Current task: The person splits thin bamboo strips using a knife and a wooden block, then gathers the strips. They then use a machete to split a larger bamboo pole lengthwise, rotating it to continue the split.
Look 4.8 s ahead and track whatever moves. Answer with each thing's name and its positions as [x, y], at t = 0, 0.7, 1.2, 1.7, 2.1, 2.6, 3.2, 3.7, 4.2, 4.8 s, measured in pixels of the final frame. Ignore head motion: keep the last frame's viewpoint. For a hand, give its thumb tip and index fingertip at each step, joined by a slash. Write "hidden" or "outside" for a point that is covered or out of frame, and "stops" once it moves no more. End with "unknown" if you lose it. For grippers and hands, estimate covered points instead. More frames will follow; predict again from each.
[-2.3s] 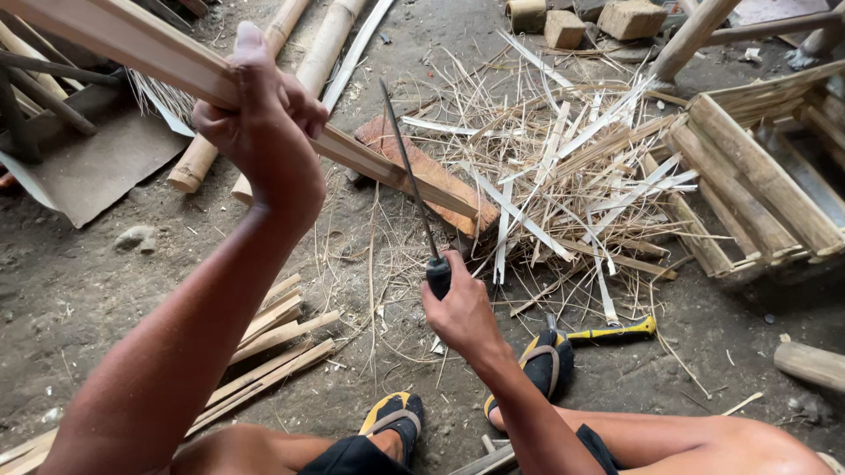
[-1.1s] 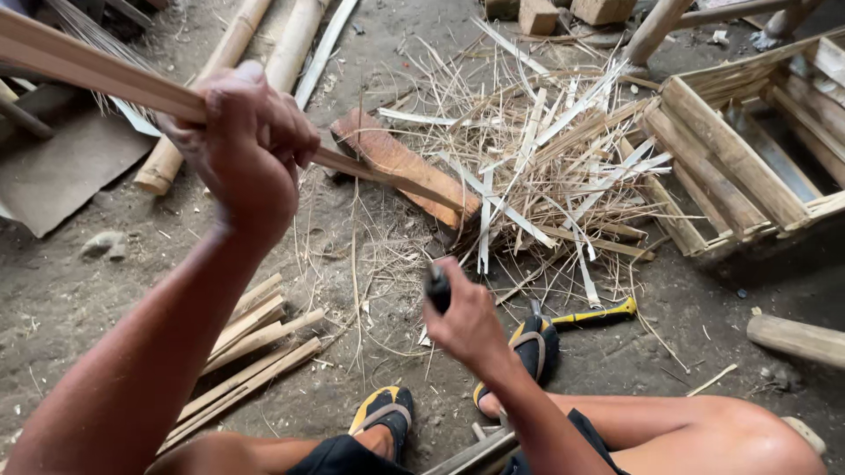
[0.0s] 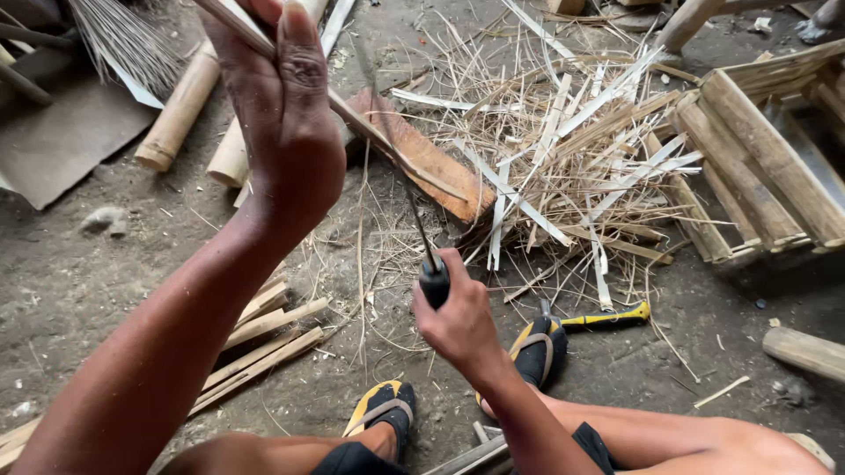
thin bamboo strip: [297, 73] [303, 65] [288, 42] [359, 69] [354, 66] [301, 52] [302, 53] [258, 129] [212, 240] [197, 297]
black-handled machete: [407, 185] [446, 235] [485, 245] [438, 166] [447, 186] [477, 223] [497, 193] [526, 197] [530, 272] [514, 233]
left hand: [280, 26]/[248, 0] [303, 51]/[273, 41] [290, 40]/[259, 25] [383, 50]/outside [359, 31]/outside [265, 26]/[229, 12] [261, 33]/[225, 21] [287, 123]/[252, 106] [241, 225]/[215, 224] [172, 296]/[169, 302]
right hand: [424, 281]/[436, 263] [452, 284]/[460, 271] [485, 291]/[493, 275] [459, 284]/[472, 274] [448, 277]/[462, 261] [477, 283]/[485, 267] [501, 262]/[510, 249] [510, 262]/[518, 261] [510, 262]/[525, 261] [364, 322]/[390, 315]

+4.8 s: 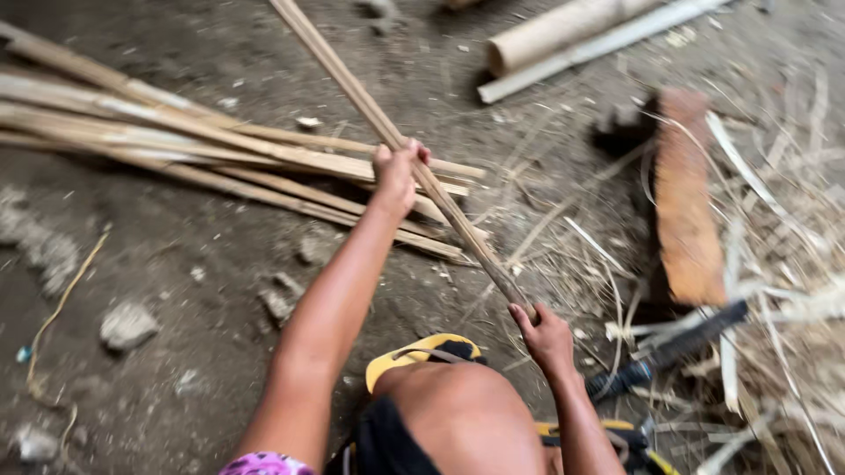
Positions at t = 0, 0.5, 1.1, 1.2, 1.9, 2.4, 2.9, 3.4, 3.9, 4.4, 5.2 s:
thin bamboo strip: [393, 139] [273, 119] [299, 123] stops
handful of thin bamboo shavings: [561, 237] [561, 237] [561, 237] [561, 237] [583, 245] [606, 287] outside hidden hidden hidden hidden
left hand: [415, 138]/[407, 139] [358, 207]/[359, 219] [524, 151]/[516, 130] [530, 145]/[522, 119] [575, 238]/[572, 214] [584, 301]/[597, 300] [688, 234]/[715, 219] [552, 278]/[556, 273] [548, 296]/[550, 295] [536, 287]/[539, 289] [422, 238]/[429, 235]
right hand: [513, 298]/[531, 311] [425, 227]/[439, 228] [562, 306]/[599, 321] [572, 327]/[608, 341] [580, 283]/[617, 311] [604, 283]/[624, 291] outside [704, 317]/[689, 337] [638, 261]/[631, 280] outside/[833, 296] [531, 256]/[532, 246]

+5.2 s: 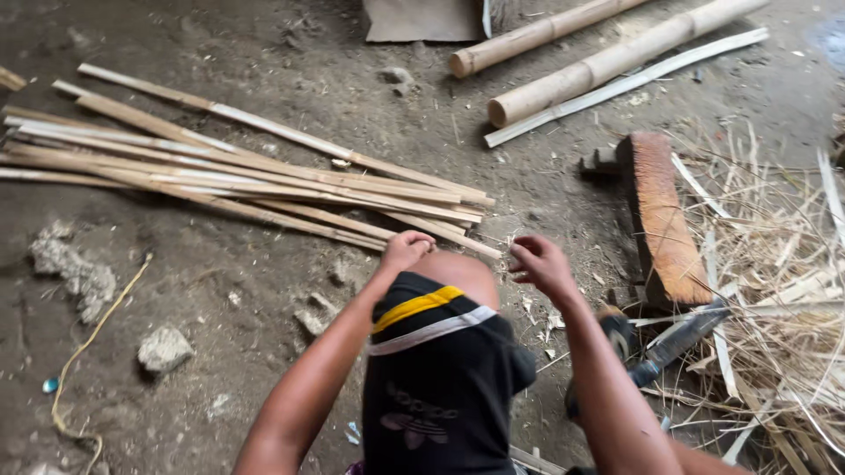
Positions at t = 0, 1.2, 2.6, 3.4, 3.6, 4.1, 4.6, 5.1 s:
bundle of split bamboo strips: [238, 178] [260, 160] [292, 167] [330, 97] [355, 44] [378, 16] stops
pair of bamboo strips: hidden hidden hidden hidden hidden [335, 41] [318, 44] [303, 42]
left hand: [427, 243]/[433, 240] [360, 210]/[358, 223] [338, 204]/[354, 216] [380, 138]/[380, 145] [356, 30]/[353, 38] [376, 111]/[378, 116] [369, 122]/[376, 124] [346, 95]/[336, 98]
right hand: [525, 250]/[524, 244] [381, 187]/[401, 185] [400, 260]/[400, 229] [438, 203]/[438, 164] [422, 117]/[424, 93] [419, 61]/[413, 22] [356, 94]/[367, 53] [367, 120]/[371, 119]

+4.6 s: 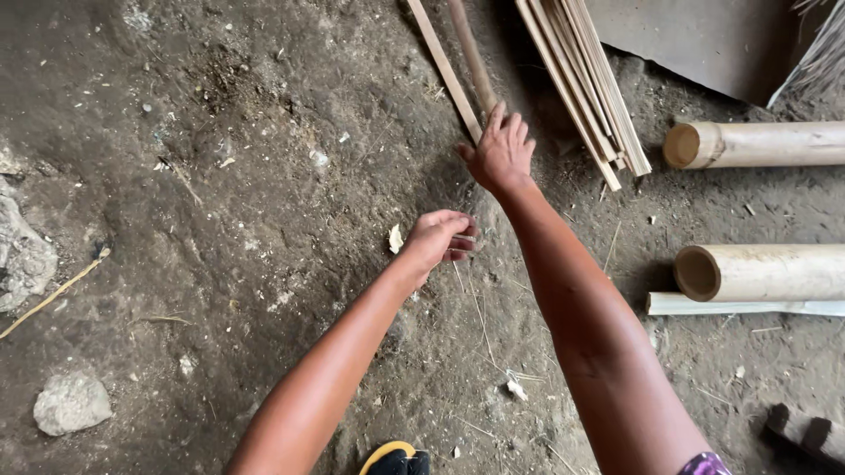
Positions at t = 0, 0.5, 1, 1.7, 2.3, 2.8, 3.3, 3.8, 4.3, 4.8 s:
pair of bamboo strips: [459, 66] [437, 64] [569, 53] hidden hidden hidden hidden hidden hidden hidden
thick pale bamboo pole: [768, 273] [768, 273] [768, 273] outside outside outside outside outside outside outside
left hand: [464, 218]/[472, 221] [454, 168]/[440, 154] [485, 175]/[477, 160] [677, 309]/[656, 294] [661, 449]/[657, 447] outside outside outside outside outside
right hand: [472, 151]/[521, 104] [464, 203]/[470, 199] [563, 137]/[582, 129] [720, 423]/[723, 414] [817, 437]/[766, 409] outside outside outside outside outside

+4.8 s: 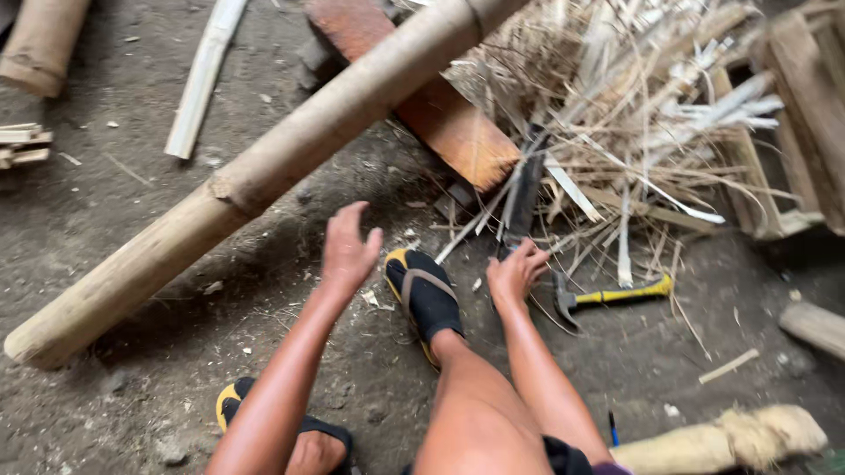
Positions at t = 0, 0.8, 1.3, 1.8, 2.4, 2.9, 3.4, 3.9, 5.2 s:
black-handled machete: [522, 205] [12, 474] [103, 336] [405, 311] [445, 354] [410, 359] [422, 374] [374, 366] [346, 349]
thick pale bamboo pole: [317, 132] [346, 160] [370, 140] [403, 130] [423, 196] [420, 177] [416, 180] [392, 192] [405, 202]
left hand: [377, 233]/[364, 204] [146, 339]/[99, 290] [284, 247]/[264, 208] [263, 292]/[206, 228] [217, 292]/[181, 252] [224, 299]/[179, 260] [179, 310]/[150, 284] [176, 334]/[156, 331] [263, 252]/[262, 229]
right hand: [494, 270]/[526, 251] [401, 314]/[410, 267] [467, 192]/[484, 168] [501, 216]/[504, 192] [485, 227]/[497, 214] [466, 233]/[489, 219] [453, 223]/[473, 209] [461, 228]/[483, 205] [438, 235]/[452, 199]

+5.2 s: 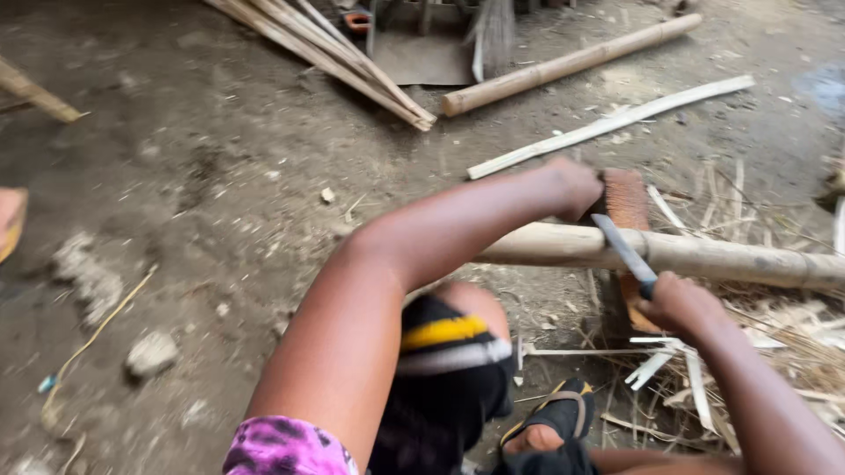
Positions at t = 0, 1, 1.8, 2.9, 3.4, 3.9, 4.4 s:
black-handled machete: [631, 260] [594, 216] [679, 237] [565, 229] [717, 224] [656, 203] [738, 228]
thick pale bamboo pole: [647, 252] [652, 220] [659, 221] [659, 212] [660, 203] [654, 211] [663, 211]
left hand: [566, 212]/[570, 203] [528, 257]/[509, 231] [530, 261]/[513, 237] [537, 254]/[518, 232] [541, 247]/[523, 231] [540, 266]/[529, 217] [535, 267]/[525, 219]
right hand: [630, 297]/[655, 285] [623, 274]/[634, 262] [664, 279]/[672, 271] [630, 284]/[632, 268] [696, 284]/[711, 280] [645, 274]/[655, 262] [709, 285]/[713, 287]

